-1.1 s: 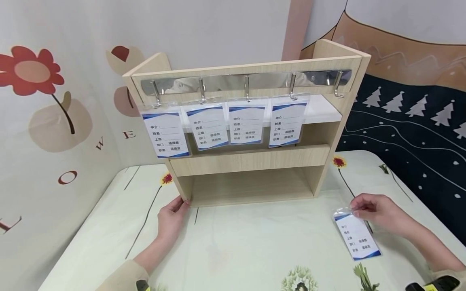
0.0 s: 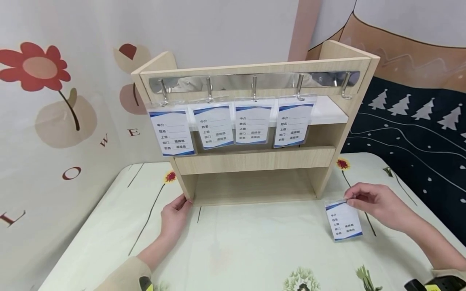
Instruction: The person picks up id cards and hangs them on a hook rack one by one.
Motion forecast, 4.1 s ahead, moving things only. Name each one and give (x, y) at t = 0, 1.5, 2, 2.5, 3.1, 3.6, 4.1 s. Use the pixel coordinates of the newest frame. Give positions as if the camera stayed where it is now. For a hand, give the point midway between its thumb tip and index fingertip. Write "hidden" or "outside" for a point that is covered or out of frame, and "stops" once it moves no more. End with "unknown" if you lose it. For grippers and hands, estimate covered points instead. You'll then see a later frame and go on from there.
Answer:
white and blue ID card in clear sleeve: (344, 221) (339, 155) (336, 133) (338, 124) (341, 129) (345, 133) (341, 132)
right hand: (343, 202) (353, 140) (353, 115) (358, 97) (355, 98) stops

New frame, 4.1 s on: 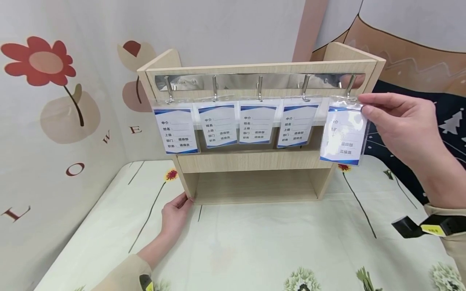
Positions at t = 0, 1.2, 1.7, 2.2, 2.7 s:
white and blue ID card in clear sleeve: (344, 133) (341, 124) stops
right hand: (358, 100) (357, 98) (365, 119) (362, 173) (352, 200)

